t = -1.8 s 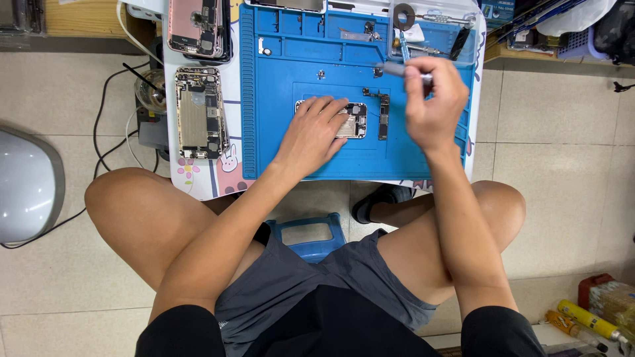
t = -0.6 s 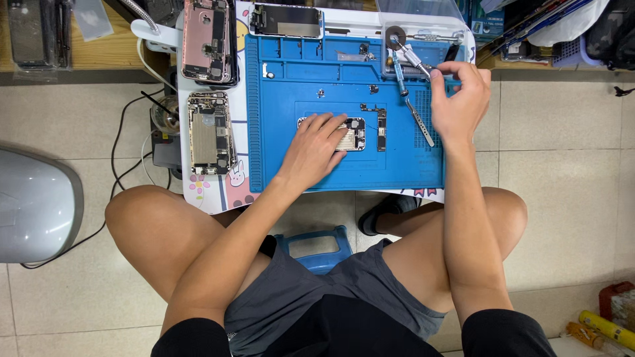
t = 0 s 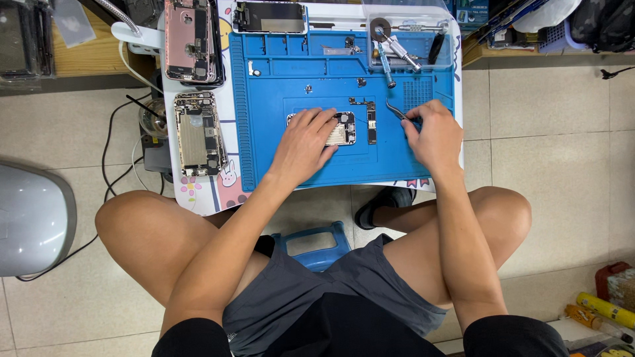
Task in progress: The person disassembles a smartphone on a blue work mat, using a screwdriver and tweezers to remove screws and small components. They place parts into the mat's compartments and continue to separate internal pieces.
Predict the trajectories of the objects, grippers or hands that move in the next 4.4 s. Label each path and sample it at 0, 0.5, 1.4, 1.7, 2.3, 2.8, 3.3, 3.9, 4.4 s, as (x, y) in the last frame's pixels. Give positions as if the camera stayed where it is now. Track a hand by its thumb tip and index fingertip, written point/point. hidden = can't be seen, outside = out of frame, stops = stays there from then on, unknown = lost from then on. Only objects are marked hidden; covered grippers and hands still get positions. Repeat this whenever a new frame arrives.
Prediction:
curved metal tweezers: (404, 117) (425, 119) (379, 133) (358, 131) (355, 132) stops
right hand: (406, 122)/(410, 118) (419, 119)/(422, 114) (365, 130)/(368, 127) (345, 129)/(347, 126) (343, 127)/(343, 127) stops

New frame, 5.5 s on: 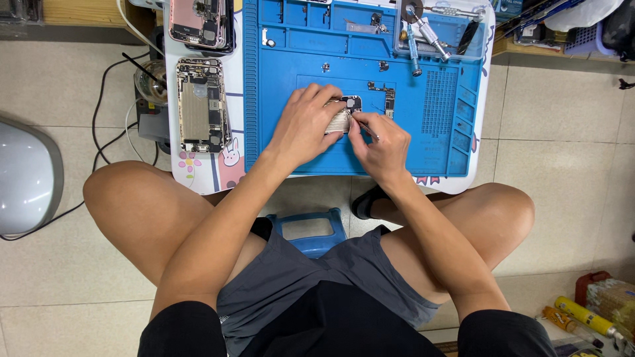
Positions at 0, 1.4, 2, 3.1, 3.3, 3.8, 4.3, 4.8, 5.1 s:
curved metal tweezers: (365, 127) (367, 126) (366, 123) (381, 125) (389, 121) (406, 111) (390, 122) (387, 127) (386, 130)
left hand: (339, 135)/(341, 110) (338, 134)/(342, 111) (338, 134)/(343, 110) (343, 108)/(346, 107) (343, 108)/(347, 108) (346, 105)/(346, 109) (345, 106)/(348, 108) stops
right hand: (353, 118)/(352, 118) (354, 115)/(354, 117) (354, 114)/(354, 115) (365, 117)/(365, 116) (370, 112)/(367, 112) (383, 108)/(383, 104) (373, 117)/(370, 115) (368, 119)/(364, 119) (367, 121)/(362, 122)

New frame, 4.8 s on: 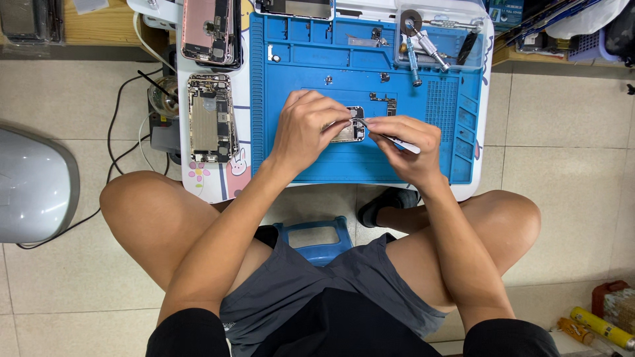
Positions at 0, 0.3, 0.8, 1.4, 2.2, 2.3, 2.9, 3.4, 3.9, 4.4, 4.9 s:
curved metal tweezers: (388, 137) (387, 140) (386, 139) (390, 144) (422, 161) (417, 159) (453, 146) (447, 144) (445, 146) (443, 146) (420, 154)
left hand: (346, 118)/(350, 120) (346, 121)/(351, 121) (344, 123)/(352, 121) (348, 134)/(355, 129) (340, 148)/(347, 122) (339, 147)/(347, 123) (375, 165)/(381, 140) (378, 165)/(386, 139) (379, 164)/(387, 138) (379, 165)/(386, 141) (354, 154)/(360, 116)
right hand: (369, 129)/(366, 130) (368, 132)/(363, 132) (366, 132)/(360, 134) (371, 136)/(366, 140) (404, 157)/(405, 151) (400, 155)/(400, 149) (434, 141)/(436, 135) (429, 141)/(431, 136) (428, 141)/(430, 136) (427, 143)/(429, 138) (403, 150)/(403, 145)

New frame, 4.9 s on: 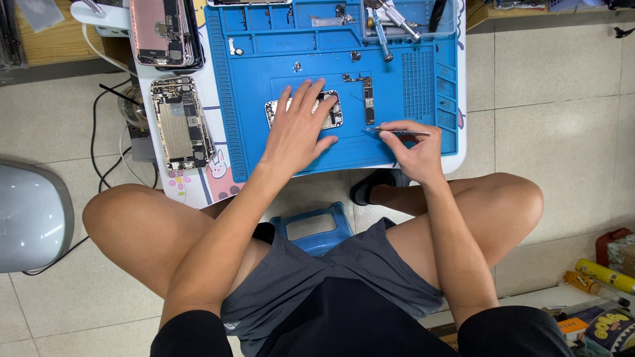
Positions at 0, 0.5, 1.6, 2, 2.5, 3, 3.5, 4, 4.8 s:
curved metal tweezers: (398, 132) (395, 137) (406, 128) (415, 111) (401, 100) (390, 80) stops
blue precision screwdriver: (382, 36) (382, 36) (382, 36) (382, 36) (382, 36) (382, 36) (382, 36) (382, 36) (398, 36)
left hand: (334, 140)/(334, 100) (330, 140)/(331, 97) (329, 139)/(329, 97) (323, 138)/(327, 101) (319, 137)/(320, 110) (321, 137)/(325, 111) (322, 137)/(327, 115) (322, 135)/(325, 113) (323, 135)/(327, 107)
right hand: (381, 130)/(381, 125) (382, 135)/(380, 131) (393, 126)/(394, 121) (413, 100)/(412, 92) (403, 106)/(397, 96) (374, 65)/(383, 40) (379, 54)/(380, 40) (407, 31)/(413, 29) (393, 34)/(394, 29)

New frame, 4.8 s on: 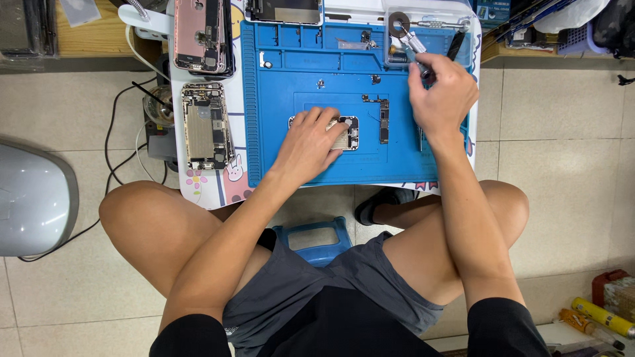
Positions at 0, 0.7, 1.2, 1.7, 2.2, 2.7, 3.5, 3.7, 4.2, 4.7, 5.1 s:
blue precision screwdriver: (419, 65) (375, 122) (368, 124) (368, 124) (368, 124) (370, 126) (368, 125) (362, 121) (366, 123) (365, 123) (362, 128)
right hand: (415, 64)/(416, 60) (367, 121)/(373, 119) (360, 123)/(363, 121) (362, 123)/(364, 121) (360, 123)/(364, 122) (364, 119)/(364, 118) (362, 117)/(358, 108) (359, 112)/(360, 108) (356, 117)/(357, 109) (359, 117)/(357, 113) (359, 129)/(350, 111)

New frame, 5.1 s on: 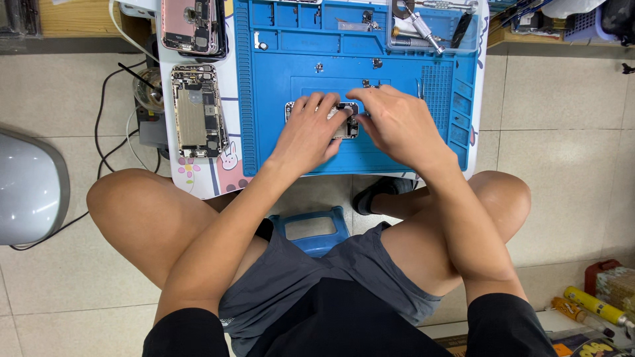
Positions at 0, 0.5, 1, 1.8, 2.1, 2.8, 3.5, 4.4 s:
right hand: (360, 115)/(351, 96) (361, 115)/(355, 101) (360, 116)/(358, 108) (362, 109)/(359, 101) (365, 108)/(357, 100) (359, 111)/(357, 100) (359, 115)/(361, 104) (365, 120)/(368, 111)

